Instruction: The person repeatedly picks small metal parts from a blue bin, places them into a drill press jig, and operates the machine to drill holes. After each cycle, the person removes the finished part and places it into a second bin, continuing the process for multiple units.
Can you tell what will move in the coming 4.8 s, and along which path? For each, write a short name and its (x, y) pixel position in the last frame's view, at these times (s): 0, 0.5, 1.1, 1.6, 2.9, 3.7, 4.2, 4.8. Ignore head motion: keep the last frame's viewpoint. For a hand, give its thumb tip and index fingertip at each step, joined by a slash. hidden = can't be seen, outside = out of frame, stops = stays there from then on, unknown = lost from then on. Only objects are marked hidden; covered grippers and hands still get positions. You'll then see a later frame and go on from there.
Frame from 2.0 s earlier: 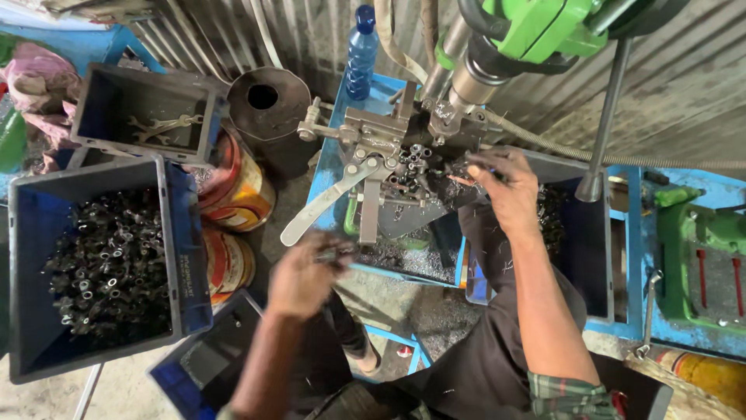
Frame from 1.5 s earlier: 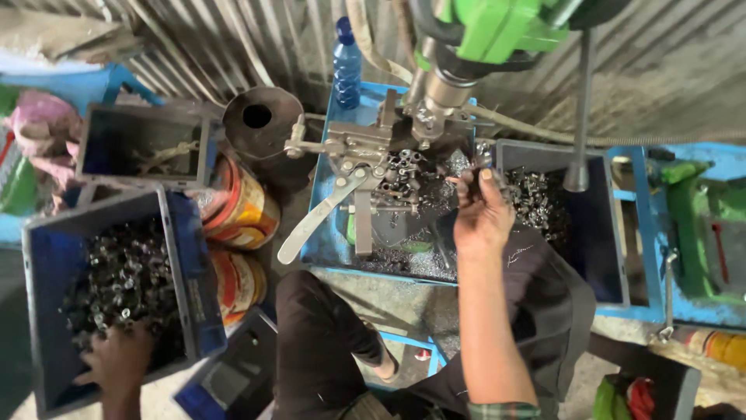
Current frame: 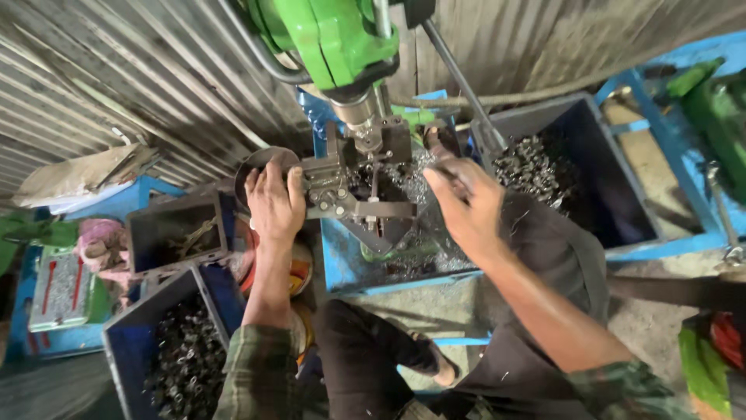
silver toggle clamp lever: (291, 207) (316, 195) (320, 180) (322, 191) (326, 195) (321, 200) (336, 236) (312, 243)
black spoked drill feed handle: (463, 84) outside (500, 6) outside outside (491, 15) (439, 81) (439, 81)
left hand: (294, 173)/(287, 161) (316, 154)/(302, 159) (317, 140)/(304, 151) (318, 148)/(303, 159) (327, 152)/(306, 161) (323, 159)/(307, 163) (293, 252)/(338, 237) (362, 181)/(387, 178)
right hand: (429, 171)/(434, 165) outside (519, 14)/(499, 37) outside/(513, 9) outside outside (467, 104)/(473, 110) (430, 178)/(424, 159)

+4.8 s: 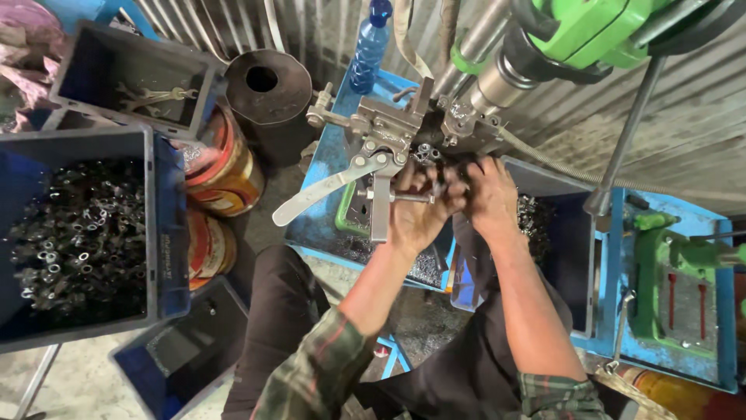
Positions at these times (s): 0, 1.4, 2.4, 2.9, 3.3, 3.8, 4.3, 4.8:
silver toggle clamp lever: (324, 188) (321, 181) hidden hidden hidden (324, 137) (329, 136) (331, 136)
black spoked drill feed handle: (627, 131) (627, 131) hidden hidden hidden (634, 90) (649, 83) (657, 79)
small dark metal part: (462, 182) (440, 152) hidden hidden hidden hidden hidden hidden
left hand: (408, 156)/(434, 168) (359, 161)/(329, 127) (392, 89)/(373, 108) (388, 78)/(381, 88) (387, 96)/(358, 112) (383, 102)/(350, 127) (390, 99)/(373, 107) (395, 99)/(366, 114)
right hand: (459, 188)/(466, 168) (448, 153)/(454, 145) unknown

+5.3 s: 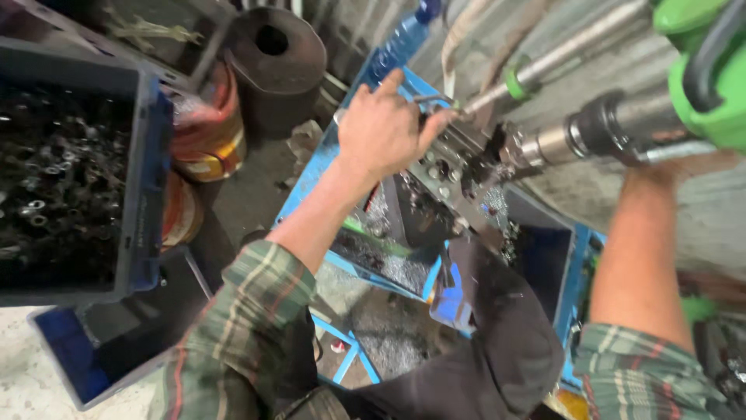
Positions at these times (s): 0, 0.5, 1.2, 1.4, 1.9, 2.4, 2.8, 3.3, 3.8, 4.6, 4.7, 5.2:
silver toggle clamp lever: (380, 140) (368, 166) (383, 194) (383, 194) (383, 194) (383, 194) (384, 177) (376, 133) (378, 133) (377, 139) stops
black spoked drill feed handle: (662, 162) (640, 169) (694, 206) (694, 206) (694, 206) (694, 206) (694, 206) (694, 206) outside (608, 142) (612, 143) (625, 150)
small dark metal part: hidden hidden hidden (471, 217) (494, 203) (460, 172) (463, 164) hidden hidden hidden hidden hidden
left hand: (452, 119)/(409, 122) (426, 139)/(393, 99) (425, 179)/(455, 157) (433, 166)/(459, 161) (144, 189)/(122, 194) (268, 160)/(257, 137) (398, 144)/(384, 104) (392, 101)/(375, 102) (406, 102)/(384, 106) (413, 109)/(384, 111) (416, 109)/(389, 111) (420, 113)/(382, 120)
right hand: outside/(725, 84) (702, 158)/(668, 136) (461, 229)/(464, 199) (460, 228)/(467, 211) (511, 198)/(497, 179) (451, 179)/(468, 167) (457, 171)/(470, 162) outside outside (638, 149)/(607, 156) (644, 145)/(610, 153) (650, 149)/(616, 146)

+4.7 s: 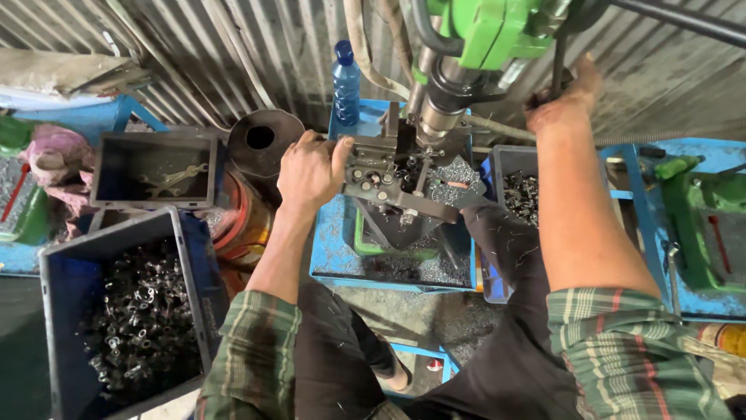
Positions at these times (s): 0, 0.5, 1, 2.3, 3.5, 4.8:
silver toggle clamp lever: (324, 181) (325, 183) (323, 185) (330, 230) (330, 230) (325, 220)
black spoked drill feed handle: (558, 65) (571, 66) (569, 67) (566, 111) stops
small dark metal part: hidden hidden hidden (476, 174) (430, 177) hidden
left hand: (349, 142)/(337, 152) (355, 142)/(336, 161) (355, 143)/(336, 163) (323, 246)/(369, 239) (178, 310)/(159, 322) (353, 173)/(320, 150)
right hand: (593, 49)/(564, 74) (605, 48)/(569, 64) (605, 30)/(575, 47) (463, 176)/(467, 166) (425, 186)/(433, 173) (432, 185)/(440, 172)

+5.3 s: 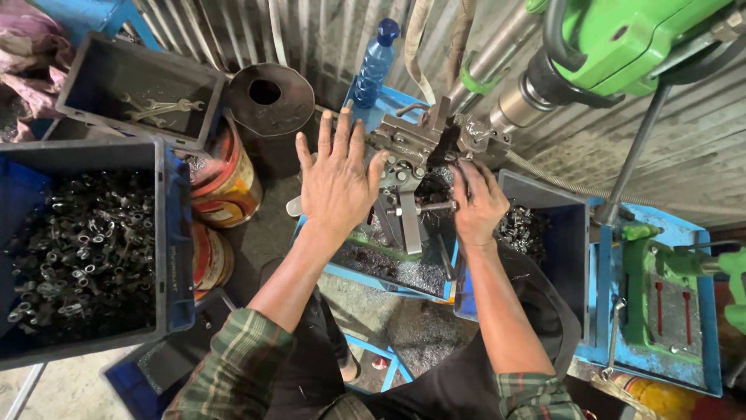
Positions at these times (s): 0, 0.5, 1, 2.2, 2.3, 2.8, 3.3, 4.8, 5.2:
silver toggle clamp lever: (340, 191) (350, 161) (352, 158) (356, 159) (356, 158) (356, 159) (356, 158) (347, 204) (347, 204)
black spoked drill feed handle: (636, 146) (636, 146) (725, 127) (633, 116) (632, 116) (627, 116) (612, 118) (625, 138) (625, 138)
small dark metal part: hidden hidden hidden hidden hidden hidden hidden (502, 202) (451, 189)
left hand: (384, 155)/(357, 122) (397, 133)/(374, 119) (401, 125)/(376, 119) (408, 124)/(383, 120) (408, 125)/(383, 120) (410, 124)/(384, 120) (407, 124)/(384, 119) (433, 170)/(453, 150) (298, 275)/(309, 285)
right hand: (456, 168)/(464, 159) (615, 178)/(632, 167) (728, 200)/(714, 201) (656, 99)/(623, 100) (652, 94)/(624, 90) (651, 90)/(627, 82) (655, 78)/(630, 68) (487, 197)/(491, 196) (440, 192)/(450, 179)

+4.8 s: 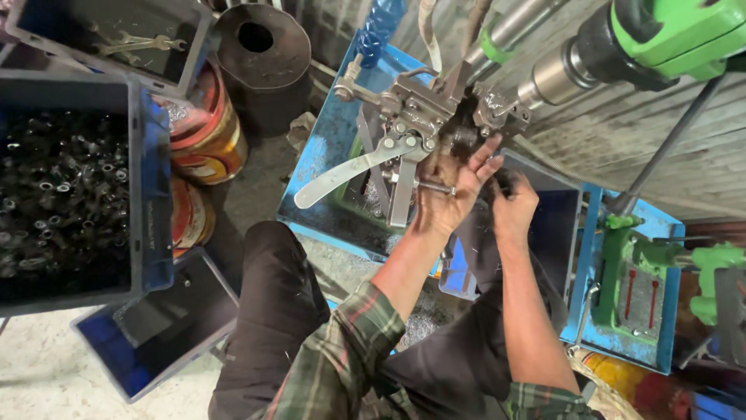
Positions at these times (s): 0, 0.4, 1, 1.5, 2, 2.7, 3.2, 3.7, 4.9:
silver toggle clamp lever: (347, 171) (347, 171) (347, 171) (341, 164) (333, 150) (345, 131) (353, 119) (357, 117) (367, 118)
black spoked drill feed handle: (669, 142) (669, 142) (669, 142) (669, 142) (669, 142) (669, 142) (669, 142) hidden (679, 98)
small dark metal part: (504, 183) (455, 165) (441, 144) (472, 158) (470, 143) (470, 132) hidden hidden hidden
left hand: (439, 143)/(463, 123) (286, 243)/(297, 253) (226, 185)/(214, 172) (399, 122)/(370, 84) (394, 110)/(364, 82) (402, 102)/(377, 86) (409, 89)/(384, 71) (412, 86)/(385, 74) (422, 84)/(395, 75)
right hand: (489, 177)/(493, 175) (443, 168)/(455, 155) (417, 162)/(431, 149) (487, 161)/(491, 151) (480, 141)/(490, 133) (489, 131)/(474, 127) (648, 155)/(617, 150) outside/(712, 206) (676, 85)/(652, 85)

